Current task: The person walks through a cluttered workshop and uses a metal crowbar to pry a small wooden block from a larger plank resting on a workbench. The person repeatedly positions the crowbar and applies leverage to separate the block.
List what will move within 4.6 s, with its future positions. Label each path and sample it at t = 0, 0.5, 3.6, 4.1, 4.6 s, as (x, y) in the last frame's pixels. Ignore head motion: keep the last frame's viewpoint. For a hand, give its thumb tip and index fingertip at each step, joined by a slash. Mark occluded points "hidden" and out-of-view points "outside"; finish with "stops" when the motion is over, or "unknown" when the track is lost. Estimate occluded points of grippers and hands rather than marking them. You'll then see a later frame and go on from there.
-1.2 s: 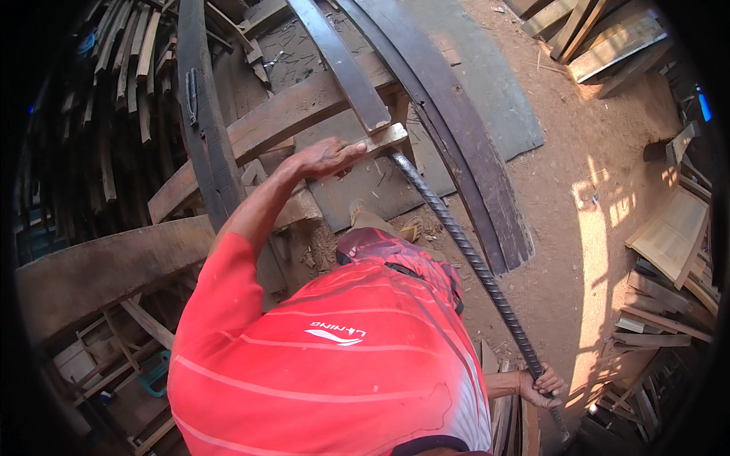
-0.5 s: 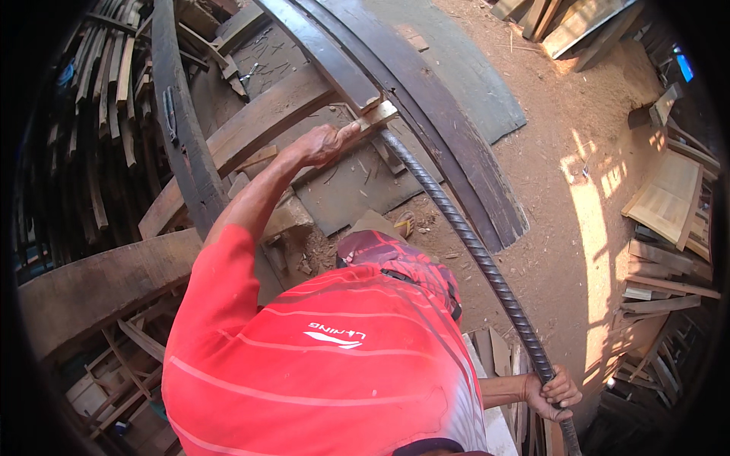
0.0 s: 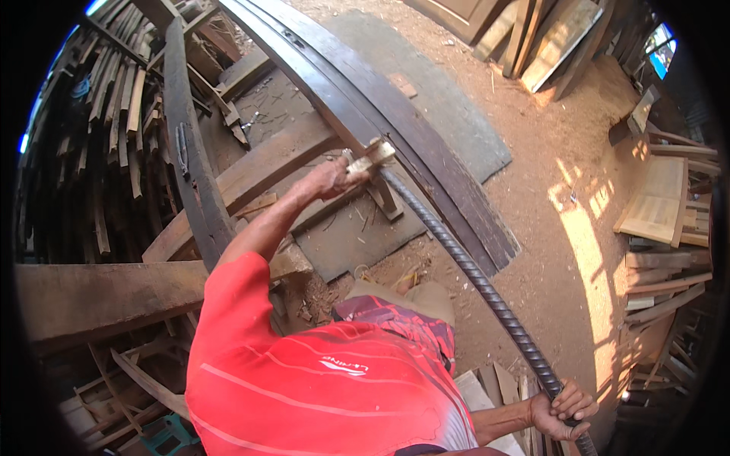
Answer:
ribbed metal crowbar: (488, 294) (487, 305) hidden hidden (453, 80)
small wooden block: (370, 160) (358, 153) (378, 166) (380, 166) (380, 181)
left hand: (364, 176)/(344, 175) (333, 176)/(331, 165) (376, 178)/(371, 196) (379, 174)/(375, 195) (374, 200)/(374, 199)
right hand: (588, 426)/(575, 418) (567, 435)/(556, 419) unknown

